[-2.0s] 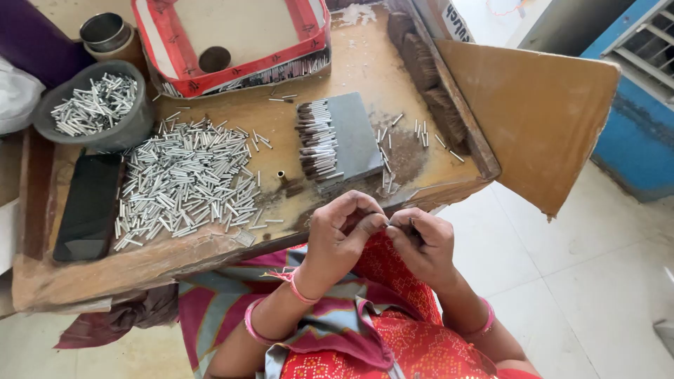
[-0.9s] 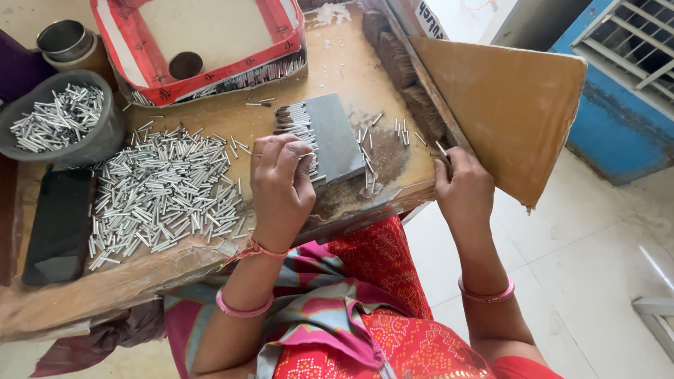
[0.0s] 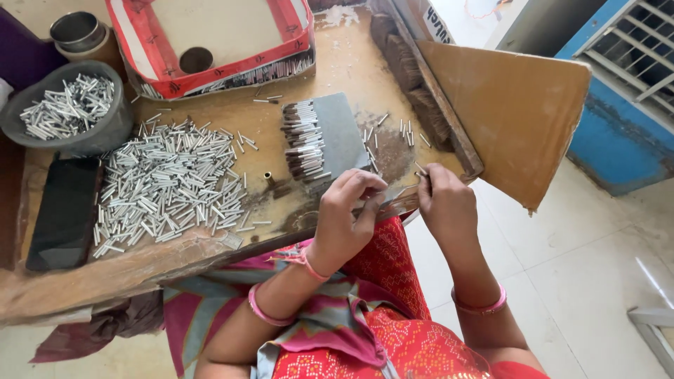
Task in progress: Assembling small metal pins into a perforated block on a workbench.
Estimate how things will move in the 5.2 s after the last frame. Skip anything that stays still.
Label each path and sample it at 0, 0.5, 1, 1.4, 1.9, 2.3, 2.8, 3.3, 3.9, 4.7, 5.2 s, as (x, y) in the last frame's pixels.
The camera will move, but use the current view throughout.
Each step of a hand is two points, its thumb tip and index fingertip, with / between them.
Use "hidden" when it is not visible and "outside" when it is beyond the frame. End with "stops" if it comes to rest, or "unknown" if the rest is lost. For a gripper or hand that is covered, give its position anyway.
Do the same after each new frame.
thin dark rod tool: (425, 181) (421, 241) (417, 245) (416, 239) (403, 244) (418, 211) (432, 181) (442, 157) hidden hidden hidden
small silver metal tube: (420, 168) (394, 219) (400, 229) (387, 215) (369, 209) (365, 213) (135, 221) hidden hidden (32, 261) (32, 261)
small silver metal tube: hidden (417, 173) (417, 173) (417, 173) (417, 173) (417, 173) (417, 173) (417, 173) (417, 173) (332, 211) (332, 210)
left hand: (377, 197)/(379, 187) (395, 226)/(398, 216) (399, 231)/(398, 226) (384, 221)/(382, 216) (373, 213)/(373, 212) (363, 211)/(363, 212) (129, 204)/(133, 210) outside outside (328, 213)/(327, 212) (325, 212)/(327, 212)
right hand: (421, 178)/(427, 170) (393, 221)/(388, 208) (390, 231)/(383, 222) (392, 225)/(381, 212) (385, 223)/(371, 202) (377, 226)/(369, 223) (420, 199)/(416, 187) (434, 167)/(441, 167) (447, 168)/(449, 177) (343, 221)/(344, 207) (349, 230)/(336, 205)

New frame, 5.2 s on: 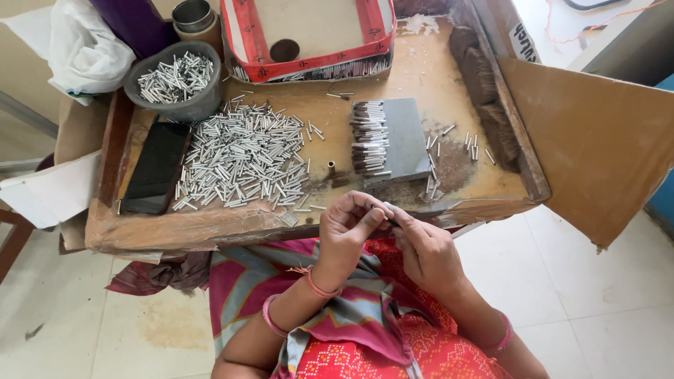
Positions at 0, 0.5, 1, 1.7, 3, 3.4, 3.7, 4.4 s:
thin dark rod tool: hidden hidden (537, 133) (562, 134) (575, 136) (499, 175) (451, 200) hidden
small silver metal tube: (386, 210) (442, 188) hidden hidden (469, 167) (430, 188) (440, 193) (400, 210)
left hand: (380, 210)/(381, 210) (345, 185)/(341, 178) (288, 161)/(278, 160) (282, 166)/(273, 165) (287, 164)/(280, 162) (291, 165)/(285, 165) (354, 198)/(352, 196) (385, 202)/(386, 198)
right hand: (400, 231)/(393, 205) (472, 198)/(463, 186) (500, 170)/(507, 176) (506, 171)/(514, 180) (501, 177)/(496, 162) (444, 196)/(434, 184) (438, 203)/(441, 193) (418, 226)/(406, 206)

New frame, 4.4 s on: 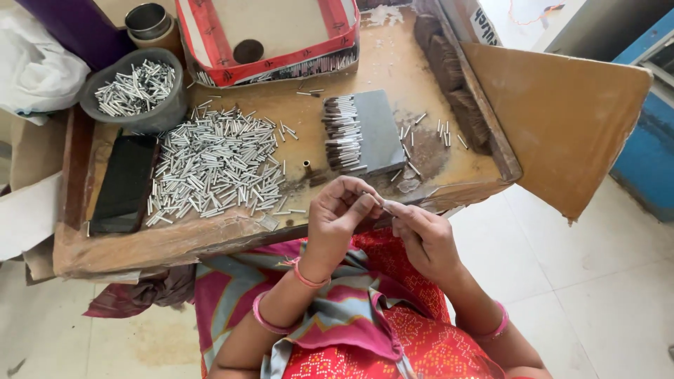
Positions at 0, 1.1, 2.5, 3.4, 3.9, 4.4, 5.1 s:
thin dark rod tool: hidden (411, 240) hidden (424, 223) (421, 189) (426, 218) (413, 235)
small silver metal tube: (383, 204) (384, 220) (392, 229) (394, 216) (343, 148) hidden hidden
small silver metal tube: (414, 168) (414, 168) (414, 168) (414, 168) (411, 172) (394, 208) (389, 211)
left hand: (368, 198)/(368, 194) (374, 214)/(375, 209) (387, 227)/(386, 227) (384, 216)/(382, 210) (342, 149)/(341, 145) (391, 199)/(389, 201) (382, 205)/(376, 201)
right hand: (403, 219)/(389, 200) (394, 226)/(387, 197) (397, 237)/(399, 232) (402, 219)/(403, 217) (412, 181)/(420, 177) (404, 211)/(405, 207) (396, 215)/(394, 185)

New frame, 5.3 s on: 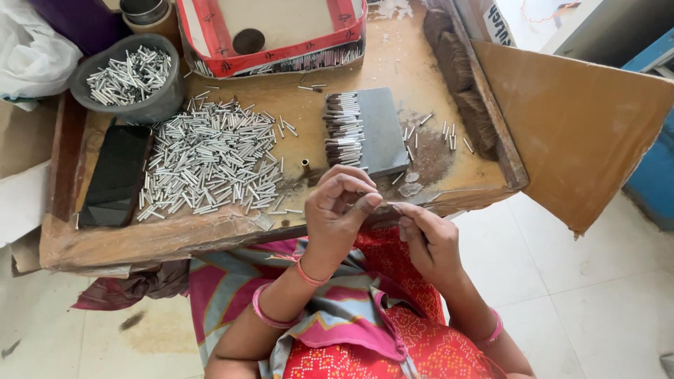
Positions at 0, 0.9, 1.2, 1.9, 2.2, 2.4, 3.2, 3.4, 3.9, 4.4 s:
thin dark rod tool: (427, 244) (429, 251) (431, 238) hidden hidden hidden (440, 224) (436, 230) (428, 243) (431, 238)
small silver metal tube: (388, 203) (405, 227) (408, 223) (363, 159) (358, 150) hidden hidden hidden hidden hidden
small silver metal tube: (398, 178) (398, 178) (398, 178) (398, 184) (404, 183) (411, 188) (413, 210) (397, 196) (401, 212) (398, 209)
left hand: (383, 200)/(377, 195) (400, 224)/(398, 219) (402, 226)/(396, 219) (357, 153)/(358, 148) (354, 151)/(354, 143) (406, 197)/(401, 178) (396, 217)/(413, 205) (386, 191)/(387, 187) (392, 205)/(392, 200) (385, 204)/(385, 200)
right hand: (406, 218)/(396, 201) (404, 235)/(408, 232) (409, 230)/(413, 226) (411, 186)/(404, 175) (413, 189)/(419, 184) (414, 194)/(419, 182) (421, 213)/(418, 212) (419, 214)/(406, 194) (409, 218)/(405, 191) (414, 224)/(405, 210)

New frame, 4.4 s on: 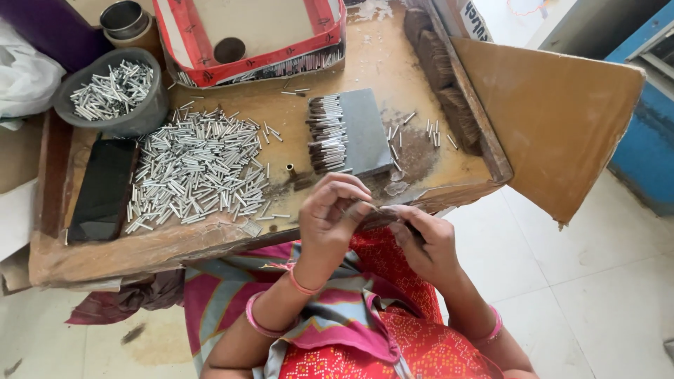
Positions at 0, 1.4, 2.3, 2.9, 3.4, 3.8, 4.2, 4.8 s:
thin dark rod tool: (416, 234) (415, 252) (425, 184) (422, 161) (429, 188) (412, 221) (422, 233) (428, 228)
small silver metal tube: (379, 207) (377, 220) (361, 180) (330, 135) hidden hidden hidden hidden
small silver metal tube: hidden hidden (395, 164) (406, 155) (397, 171) (390, 184) (387, 194) (402, 208)
left hand: (367, 203)/(366, 199) (376, 218)/(376, 218) (349, 184)/(352, 181) (332, 141)/(335, 133) (393, 164)/(391, 169) (384, 175)/(381, 174) (380, 189)/(378, 184) (393, 203)/(392, 199)
right hand: (398, 221)/(388, 207) (390, 243)/(392, 239) (409, 166)/(408, 169) (410, 158)/(417, 155) (402, 176)/(404, 170) (395, 189)/(391, 171) (403, 206)/(395, 183) (406, 214)/(411, 211)

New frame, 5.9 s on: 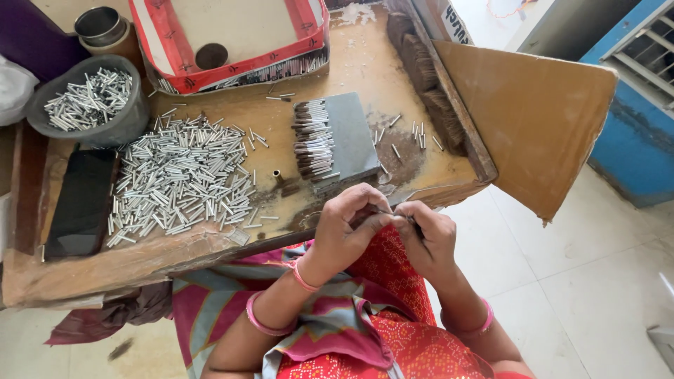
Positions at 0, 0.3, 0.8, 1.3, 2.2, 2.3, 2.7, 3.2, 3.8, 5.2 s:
thin dark rod tool: (416, 227) (403, 179) (423, 200) (419, 216) (412, 249) (413, 240) (422, 239) (414, 244) (411, 243) hidden
small silver metal tube: (396, 217) (334, 150) hidden hidden hidden hidden hidden hidden hidden hidden
small silver metal tube: (383, 168) (394, 160) (393, 188) (386, 194) (385, 219) (378, 208) (397, 222) (389, 221) (386, 227) hidden
small silver metal tube: (396, 151) (396, 151) (396, 151) (396, 151) (396, 151) (396, 151) (396, 151) (396, 151) (396, 151) (375, 182)
left hand: (388, 218)/(384, 209) (332, 153)/(327, 148) (389, 194)/(379, 178) (379, 191)/(377, 189) (377, 211)/(375, 207) (374, 207)/(375, 202) (385, 217)/(386, 214) (385, 219)/(384, 217) (379, 221)/(377, 218) (365, 178)/(367, 177)
right hand: (395, 216)/(399, 215) (392, 166)/(400, 154) (400, 193)/(404, 192) (399, 207)/(388, 187) (392, 223)/(386, 192) (397, 225)/(386, 206) (400, 227)/(404, 225) (390, 229)/(395, 227) (391, 232)/(394, 230) (391, 199)/(381, 179)

